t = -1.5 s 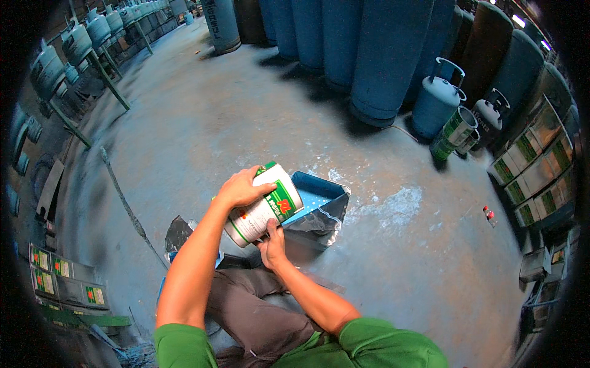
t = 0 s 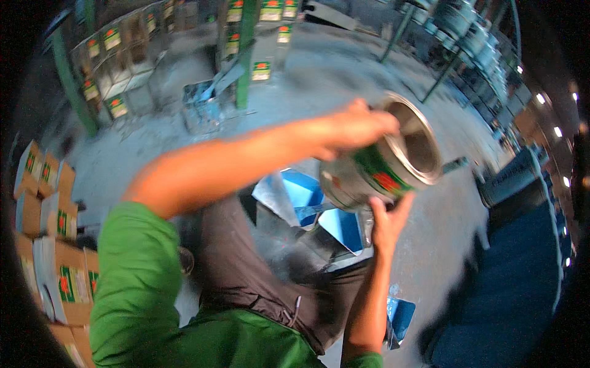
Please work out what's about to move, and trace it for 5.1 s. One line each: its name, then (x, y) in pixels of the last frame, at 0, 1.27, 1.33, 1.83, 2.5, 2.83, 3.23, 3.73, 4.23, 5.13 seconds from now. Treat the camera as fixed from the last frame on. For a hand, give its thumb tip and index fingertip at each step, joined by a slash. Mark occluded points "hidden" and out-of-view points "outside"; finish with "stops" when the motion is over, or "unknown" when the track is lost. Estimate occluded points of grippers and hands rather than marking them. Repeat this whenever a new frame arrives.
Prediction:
round paint can with green and white label: (380, 158) (217, 181) stops
long dark stirring stick: (447, 167) (391, 172) (393, 161) (458, 35) (474, 144) (405, 135) (371, 142) (360, 118) (359, 110) (366, 72)
left hand: (396, 134)/(377, 124) (140, 239)/(140, 244) (147, 227)/(146, 231) (451, 134)/(441, 111) (419, 191)/(412, 180) (380, 183)/(366, 175) (349, 198)/(343, 194) (356, 174)/(343, 171) (348, 166)/(338, 163) (386, 147)/(365, 127)
right hand: (369, 203)/(402, 185) (450, 160)/(436, 160) (448, 152)/(433, 154) unknown

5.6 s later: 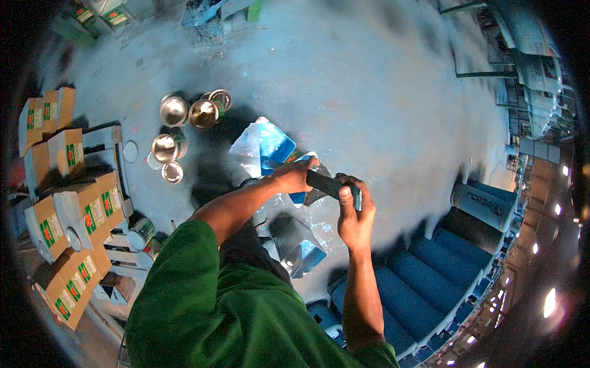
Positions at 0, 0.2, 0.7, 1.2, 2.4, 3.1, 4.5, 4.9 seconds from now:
long dark stirring stick: (315, 179) (322, 173) (320, 184) (351, 212) (388, 355) (340, 296) (342, 299) (345, 295)
left hand: (312, 184)/(315, 164) (320, 177)/(319, 155) (310, 186)/(313, 163) (333, 200)/(336, 194) (381, 350)/(391, 347) (331, 283)/(332, 272) (334, 284)/(335, 276) (337, 279)/(339, 272)
right hand: (343, 187)/(341, 184) (340, 193)/(341, 185) (349, 196)/(346, 193) (405, 277)/(398, 263) outside (359, 322)/(357, 317) stops

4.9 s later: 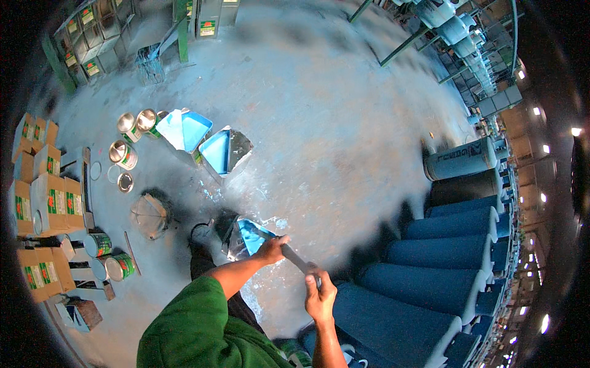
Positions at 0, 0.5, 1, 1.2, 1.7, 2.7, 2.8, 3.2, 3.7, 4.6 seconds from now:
long dark stirring stick: (289, 253) (284, 259) (312, 270) (312, 278) (302, 279) (303, 312) (307, 316) (303, 311) (312, 319) (335, 290)
left hand: (287, 251)/(287, 241) (281, 262)/(279, 254) (302, 277)/(320, 256) (343, 275)/(347, 255) unknown
right hand: (308, 274)/(311, 269) (315, 265)/(314, 263) (390, 308)/(379, 305) (389, 313)/(375, 309) (354, 305)/(358, 295) outside outside (375, 366)/(360, 363) outside unknown

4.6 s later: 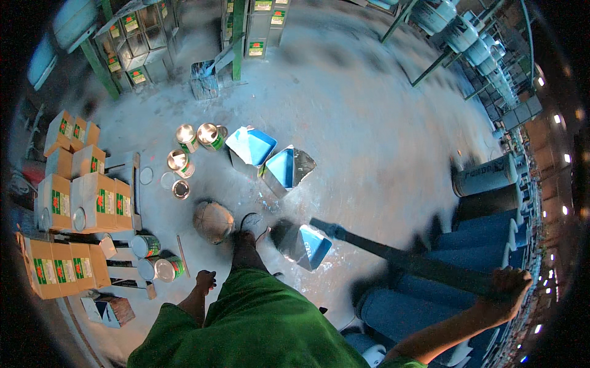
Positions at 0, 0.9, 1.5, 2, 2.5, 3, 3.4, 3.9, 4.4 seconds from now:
long dark stirring stick: (410, 262) (350, 110) (325, 72) (239, 23) (229, 53) stops
left hand: (213, 271)/(213, 276) (201, 253)/(204, 258) (200, 228)/(202, 232) (157, 192)/(156, 198) (161, 184)/(164, 184) (173, 156)/(169, 159) (225, 175)/(221, 176) (261, 252)/(269, 252) (288, 260)/(289, 258)
right hand: (529, 280)/(522, 274) (425, 54)/(427, 47) (416, 20)/(400, 17) outside (233, 46)/(238, 42) (267, 261)/(269, 267) (264, 312)/(264, 314) (215, 290)/(215, 292) (175, 293)/(166, 289)

